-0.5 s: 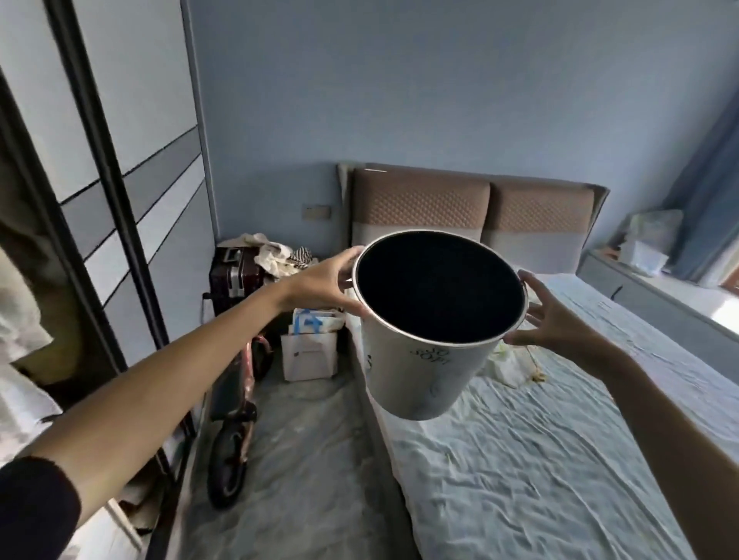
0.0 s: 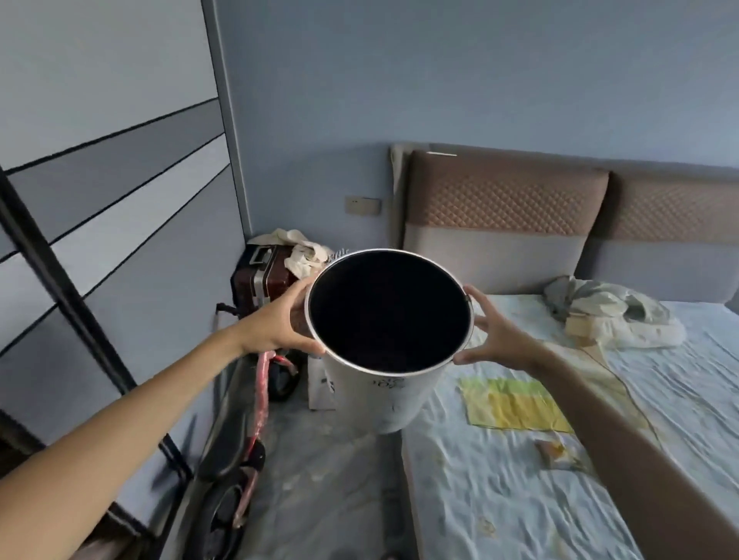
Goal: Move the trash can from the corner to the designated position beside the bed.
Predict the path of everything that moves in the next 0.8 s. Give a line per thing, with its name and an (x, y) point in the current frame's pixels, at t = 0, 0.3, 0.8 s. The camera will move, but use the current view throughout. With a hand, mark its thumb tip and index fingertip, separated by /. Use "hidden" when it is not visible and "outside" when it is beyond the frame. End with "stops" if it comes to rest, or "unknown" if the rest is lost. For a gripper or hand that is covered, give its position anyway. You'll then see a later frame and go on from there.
white trash can with black interior: (387, 335) (377, 301) (354, 380)
left hand: (331, 359)/(325, 279) (346, 331)/(331, 281) (334, 403)/(329, 366)
right hand: (446, 365)/(461, 288) (416, 334)/(420, 285) (376, 403)/(383, 367)

